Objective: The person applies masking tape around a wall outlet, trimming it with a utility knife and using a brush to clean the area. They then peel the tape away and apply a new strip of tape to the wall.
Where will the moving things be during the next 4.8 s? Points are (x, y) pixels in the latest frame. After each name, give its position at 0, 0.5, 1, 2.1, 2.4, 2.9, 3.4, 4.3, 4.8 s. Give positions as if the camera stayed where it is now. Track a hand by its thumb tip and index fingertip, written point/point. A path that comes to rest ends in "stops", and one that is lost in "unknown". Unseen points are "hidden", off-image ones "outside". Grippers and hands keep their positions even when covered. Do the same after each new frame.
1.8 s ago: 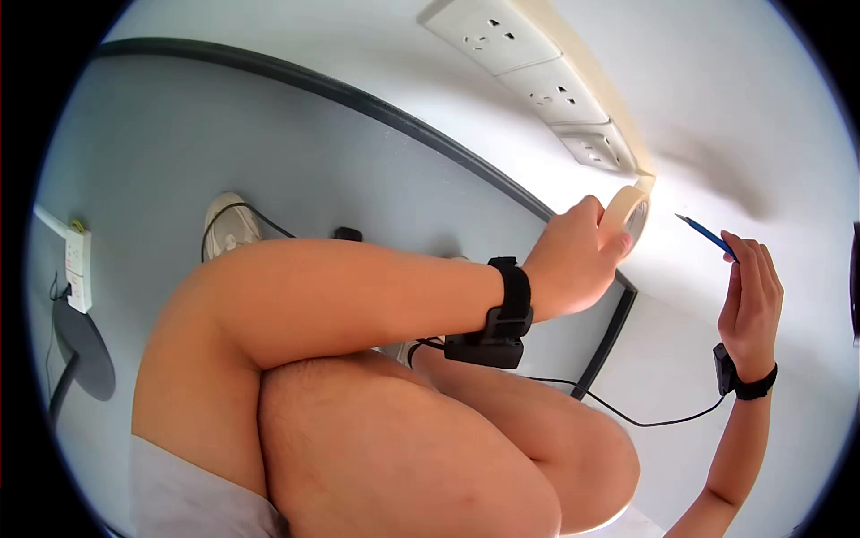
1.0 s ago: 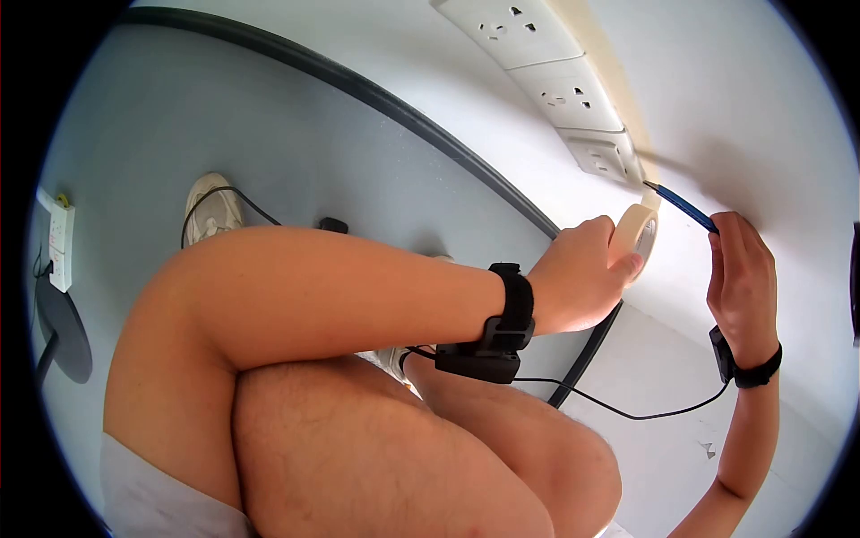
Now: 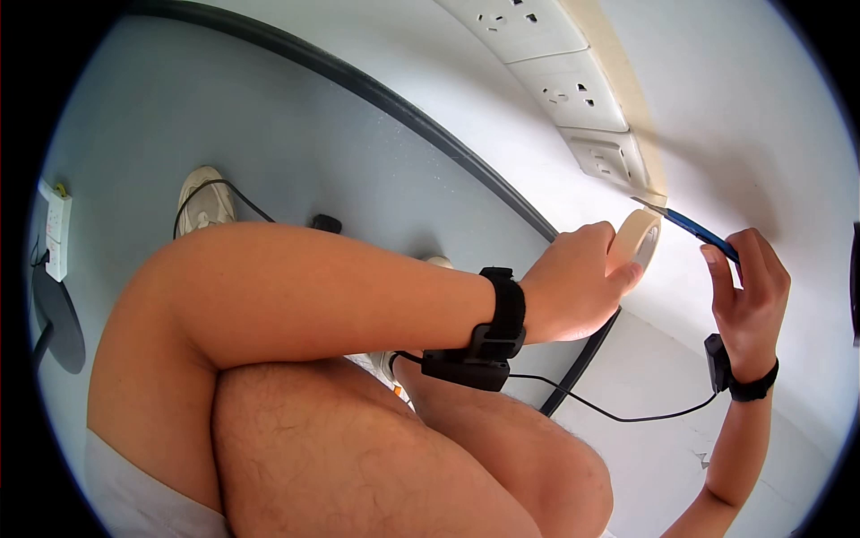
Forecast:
roll of beige masking tape: (637, 246) (637, 245) (636, 250) (635, 249) (635, 250) (632, 253) (481, 258) (344, 205) (334, 203)
blue utility knife: (697, 231) (703, 227) (697, 216) (686, 213) (689, 213) (698, 220) (638, 249) (428, 217) (430, 229)
left hand: (635, 267)/(609, 264) (634, 264)/(609, 260) (640, 265)/(613, 264) (637, 270)/(614, 267) (634, 272)/(611, 267) (628, 281)/(605, 277) (470, 273)/(447, 266) (337, 192)/(321, 191) (330, 192)/(323, 189)
right hand: (712, 236)/(734, 257) (731, 240)/(731, 234) (708, 223)/(724, 220) (701, 224)/(716, 222) (707, 226)/(719, 219) (710, 229)/(725, 231) (649, 262)/(661, 265) (440, 222)/(428, 228) (524, 244)/(541, 259)

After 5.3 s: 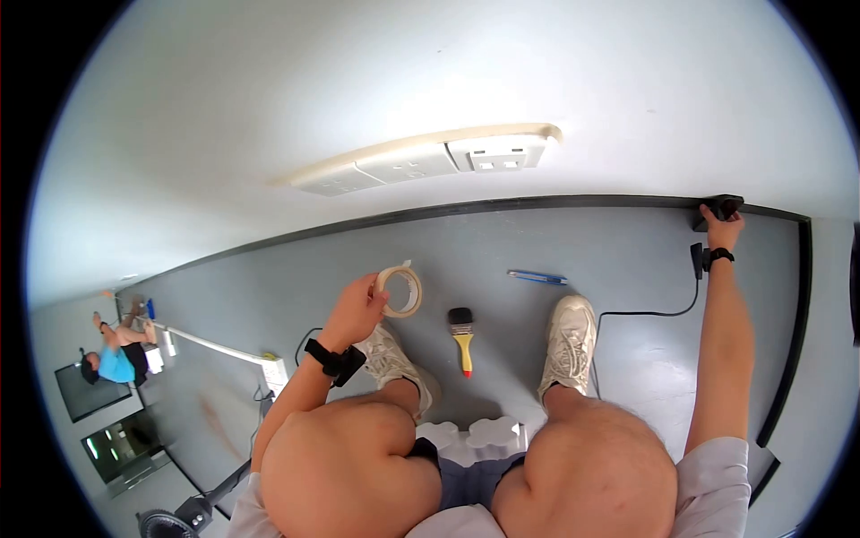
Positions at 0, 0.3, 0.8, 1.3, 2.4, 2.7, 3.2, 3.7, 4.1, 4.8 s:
roll of beige masking tape: (399, 292) (366, 297) (417, 332) (394, 345) (433, 342) (425, 338) (388, 331) (414, 321) (399, 322) (399, 322)
blue utility knife: (539, 277) (539, 277) (539, 277) (539, 277) (539, 277) (539, 277) (539, 277) (528, 278) (503, 262) (473, 240)
left hand: (389, 289)/(389, 281) (354, 294)/(355, 282) (406, 335)/(411, 312) (385, 356)/(389, 327) (419, 350)/(425, 319) (414, 343)/(418, 314) (375, 335)/(375, 313) (397, 319)/(394, 309) (385, 340)/(382, 338) (332, 402)/(328, 408)
right hand: (701, 200)/(732, 206) (701, 200)/(731, 209) (604, 205)/(633, 196) (528, 192)/(514, 148) (571, 159)/(565, 139) (549, 176)/(542, 139) (539, 280)/(534, 259) (549, 282)/(543, 272) (517, 272)/(511, 266) (498, 252)/(480, 236)

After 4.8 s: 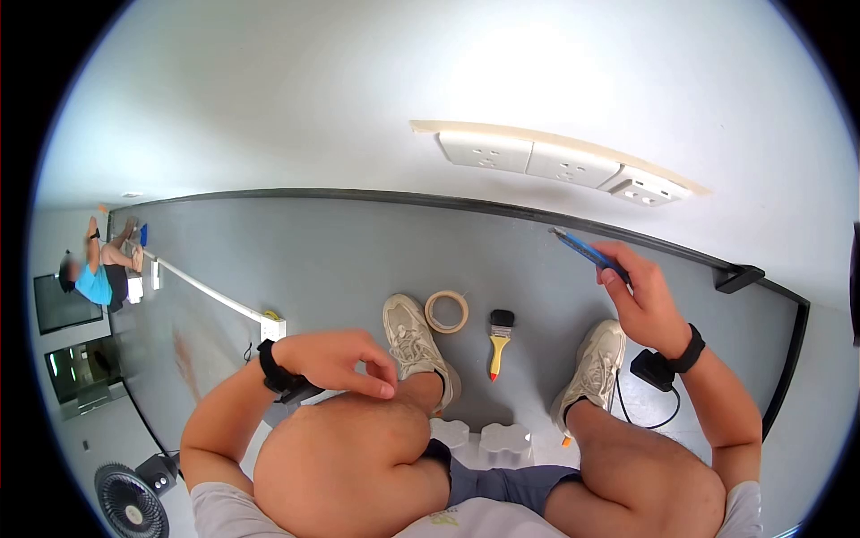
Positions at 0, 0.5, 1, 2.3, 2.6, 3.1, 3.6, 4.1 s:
blue utility knife: (590, 253) (590, 253) (581, 279) (591, 213) (581, 213) (577, 203) (563, 177) (521, 165)
left hand: (391, 390)/(378, 395) (397, 375)/(387, 379) (420, 125)/(411, 165) (526, 270)/(528, 267) (538, 290)/(540, 281) (552, 305)/(552, 287) (537, 301)/(541, 262) (521, 276)/(470, 172)
right hand: (609, 269)/(595, 251) (609, 268)/(595, 248) (600, 288)/(587, 275) (619, 235)/(611, 224) (609, 232)/(603, 222) (589, 222)/(600, 229) (573, 196)/(583, 204) (545, 180)/(535, 161)

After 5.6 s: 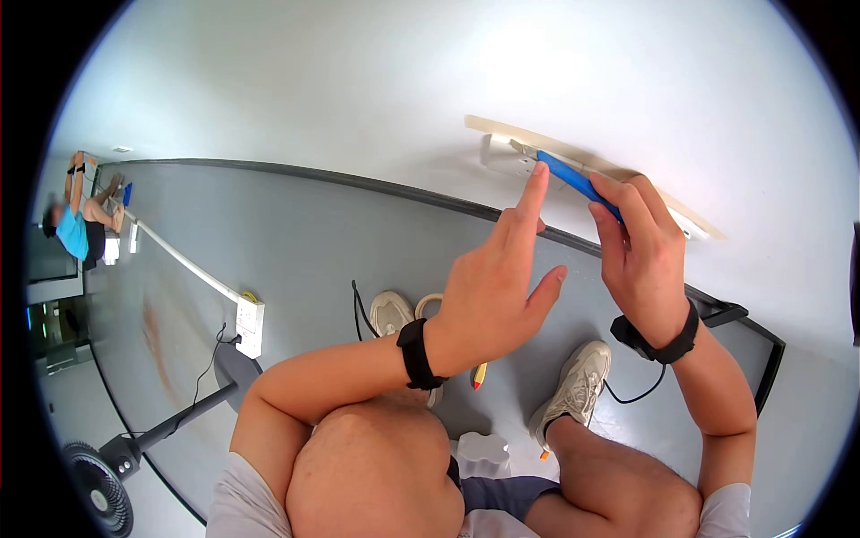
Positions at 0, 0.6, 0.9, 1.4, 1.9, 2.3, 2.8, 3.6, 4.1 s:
blue utility knife: (574, 179) (584, 182) (597, 188) (618, 198) (632, 205) (643, 211) (658, 218) (683, 235) (709, 257)
left hand: (557, 273)/(533, 161) (568, 277)/(546, 165) (572, 282)/(562, 172) (585, 292)/(585, 183) (598, 298)/(602, 191) (605, 302)/(614, 197) (613, 306)/(633, 204) (629, 317)/(659, 222) (628, 337)/(654, 287)
right hand: (601, 204)/(596, 179) (611, 209)/(606, 182) (623, 213)/(618, 188) (642, 222)/(640, 198) unknown

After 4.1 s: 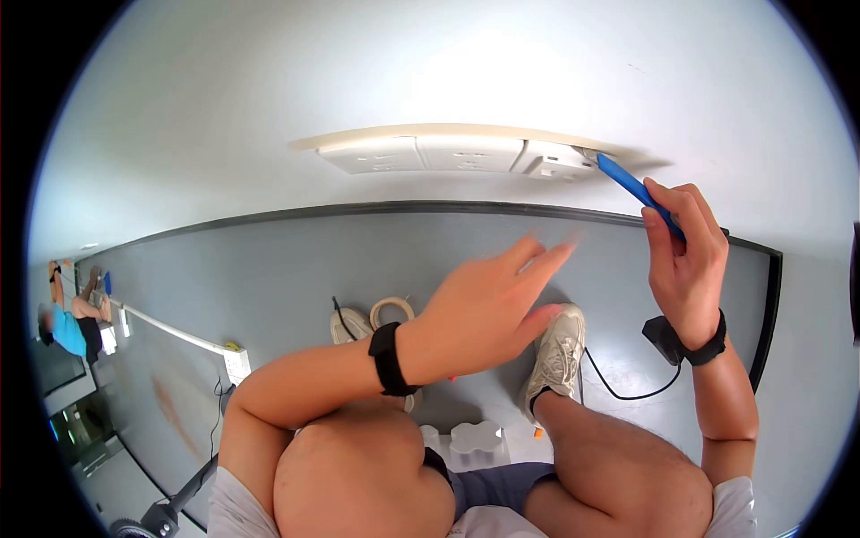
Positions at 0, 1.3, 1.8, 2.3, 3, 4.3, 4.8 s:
blue utility knife: (632, 186) (572, 225) (511, 169) (502, 158) (502, 173) (488, 161) (489, 164)
left hand: (552, 307)/(568, 242) (507, 356)/(510, 326) (487, 357)/(493, 326) (487, 362)/(493, 330) (490, 369)/(493, 342) (492, 372)/(482, 354) (492, 372)/(482, 355)
right hand: (654, 203)/(650, 185) (578, 232)/(585, 226) (535, 182)/(528, 153) (527, 172)/(520, 144) (526, 188)/(516, 159) (519, 176)/(510, 149) (521, 179)/(511, 152)

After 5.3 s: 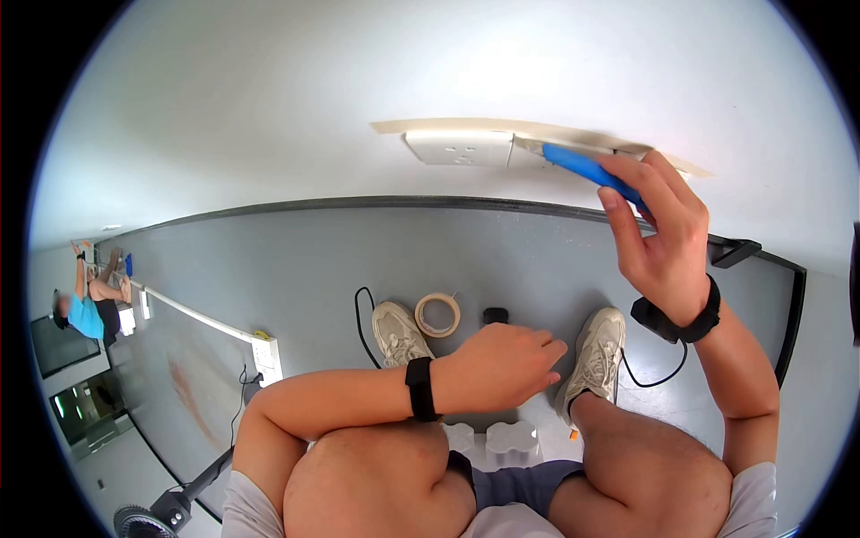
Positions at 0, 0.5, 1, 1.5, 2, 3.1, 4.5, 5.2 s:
roll of beige masking tape: (437, 315) (437, 315) (437, 315) (437, 315) (437, 315) (437, 315) (424, 324) (410, 333)
blue utility knife: (580, 165) (589, 170) (625, 177) (606, 174) (649, 183) (578, 285) (557, 306) (557, 306)
yellow-handled paintbrush: (496, 316) (496, 316) (496, 316) (496, 316) (496, 316) (496, 316) (530, 328) (610, 179)
left hand: (549, 376)/(555, 350) (552, 376)/(544, 357) (549, 375)/(541, 358) (549, 378)/(551, 355) (551, 375)/(543, 356) (544, 372)/(551, 348) (413, 312)/(412, 299) (397, 322)/(400, 311)
right hand: (610, 185)/(607, 161) (615, 190)/(612, 164) (650, 194)/(644, 172) (622, 194)/(620, 169) (661, 203)/(660, 182) (579, 286)/(594, 290) (522, 358)/(516, 353) (618, 213)/(623, 180)

